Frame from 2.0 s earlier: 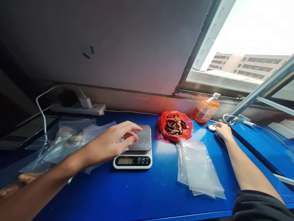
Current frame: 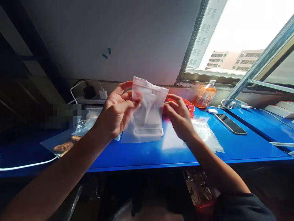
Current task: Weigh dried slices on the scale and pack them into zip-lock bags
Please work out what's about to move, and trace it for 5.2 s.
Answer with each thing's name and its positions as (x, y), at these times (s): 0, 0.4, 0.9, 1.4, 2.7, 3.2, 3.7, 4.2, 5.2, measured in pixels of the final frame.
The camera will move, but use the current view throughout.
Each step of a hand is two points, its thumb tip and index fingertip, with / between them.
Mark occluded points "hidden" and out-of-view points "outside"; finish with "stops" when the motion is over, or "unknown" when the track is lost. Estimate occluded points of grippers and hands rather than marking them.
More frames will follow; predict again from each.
empty clear zip-lock bag: (145, 113) (210, 122) (206, 135) stops
zip-lock bag for dark dried slices: (113, 131) (113, 131) (119, 124) (130, 122) (134, 130) (131, 134) (133, 137) (134, 134) (142, 119)
left hand: (139, 100)/(138, 83) (142, 113)/(142, 107) (120, 115)/(121, 108) (126, 103)/(133, 102) (137, 115)/(142, 107) (142, 120)/(143, 118) (142, 119)/(144, 121) (145, 122)/(145, 123) (142, 116)/(138, 115)
right hand: (164, 104)/(163, 96) (215, 110)/(212, 111) (206, 95)/(207, 92) (143, 112)/(141, 115) (145, 121)/(145, 115) (144, 119)/(146, 115) (152, 118)/(150, 118) (146, 137)/(142, 122) (148, 117)/(146, 116)

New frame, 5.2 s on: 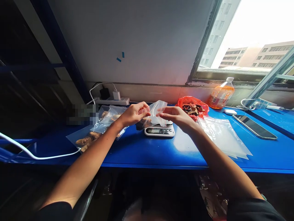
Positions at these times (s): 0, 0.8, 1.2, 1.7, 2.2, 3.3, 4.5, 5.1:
zip-lock bag for dark dried slices: (153, 116) (182, 83) (208, 101) (206, 93) (193, 87) (160, 123) (157, 132) (154, 124)
left hand: (152, 115)/(148, 114) (170, 92)/(164, 95) (197, 126)/(192, 128) (149, 107)/(146, 111) (159, 114)/(159, 116) (143, 108)/(143, 107) (148, 110)/(149, 113) (144, 105)/(142, 106)
right hand: (159, 116)/(157, 115) (182, 119)/(179, 118) (223, 108)/(223, 107) (217, 81)/(213, 80) (220, 80)/(218, 73) (182, 109)/(174, 115) (170, 112)/(174, 111) (179, 106)/(180, 105)

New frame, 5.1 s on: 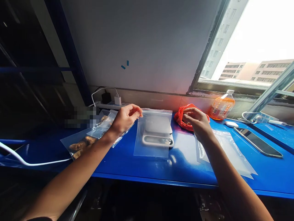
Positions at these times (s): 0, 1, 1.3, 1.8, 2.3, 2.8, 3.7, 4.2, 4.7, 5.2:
zip-lock bag for dark dried slices: (153, 133) (227, 152) stops
zip-lock bag for pale dried slices: (110, 119) (121, 116) (150, 122) (149, 131) (143, 139) (146, 140) (152, 131) (147, 123) (171, 101) hidden
left hand: (145, 112)/(143, 113) (127, 116)/(129, 107) (151, 122)/(158, 113) (153, 120)/(152, 128) (153, 121)/(153, 128) (158, 129)/(152, 136) (164, 138)/(160, 126) (167, 110)/(165, 107) (168, 105)/(162, 92) (145, 123)/(144, 110)

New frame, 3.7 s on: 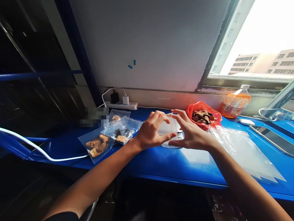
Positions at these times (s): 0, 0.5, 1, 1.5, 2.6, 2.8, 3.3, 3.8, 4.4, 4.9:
zip-lock bag for pale dried slices: (167, 130) (168, 122) (187, 99) hidden (202, 94) (165, 109) (154, 114) (161, 120) (171, 157) (171, 160)
left hand: (176, 137)/(170, 124) (178, 108)/(176, 105) (180, 103)/(172, 90) (154, 122)/(152, 109) (162, 126)/(163, 114) (153, 108)/(157, 111) (139, 98)/(139, 106) (146, 110)/(147, 111) (161, 129)/(162, 132) (161, 130)/(160, 136)
right hand: (170, 143)/(167, 117) (200, 102)/(189, 103) (201, 109)/(195, 108) unknown

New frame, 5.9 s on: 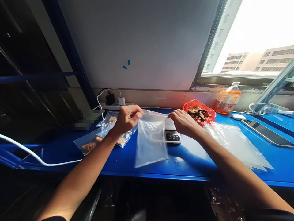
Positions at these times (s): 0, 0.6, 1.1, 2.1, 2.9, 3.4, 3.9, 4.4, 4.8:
zip-lock bag for pale dried slices: (152, 138) (152, 135) (176, 136) (235, 140) stops
zip-lock bag for mixed dried slices: (123, 138) (123, 138) (123, 138) (123, 133) (147, 142) (138, 154) (141, 107) (163, 86) (180, 106)
left hand: (139, 112)/(139, 119) (143, 114)/(143, 120) (133, 125)/(136, 122) (136, 122)/(136, 123) (159, 133)/(160, 135) (153, 132)/(153, 132) (139, 95)/(137, 101) (153, 69)/(153, 79) (162, 105)/(156, 107)
right hand: (175, 120)/(169, 119) (168, 115)/(171, 118) unknown

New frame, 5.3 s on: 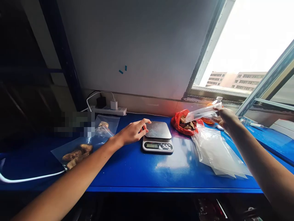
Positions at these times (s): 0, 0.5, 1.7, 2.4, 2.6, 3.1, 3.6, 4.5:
zip-lock bag for mixed dried slices: (202, 113) (196, 107) (183, 98) (151, 153) (143, 162) (143, 170) (143, 163) (137, 142)
left hand: (147, 131)/(151, 124) (147, 131)/(150, 125) (157, 131)/(158, 133) (147, 126)/(146, 134) (152, 130)/(150, 139) (154, 136)/(153, 139) (155, 132)/(156, 135) (143, 115)/(141, 115)
right hand: (212, 108)/(215, 109) (206, 100)/(205, 102) (204, 90)/(198, 86) (168, 126)/(167, 124) (161, 136)/(158, 135) (155, 139)/(156, 132) (157, 135)/(157, 131) (162, 134)/(161, 133)

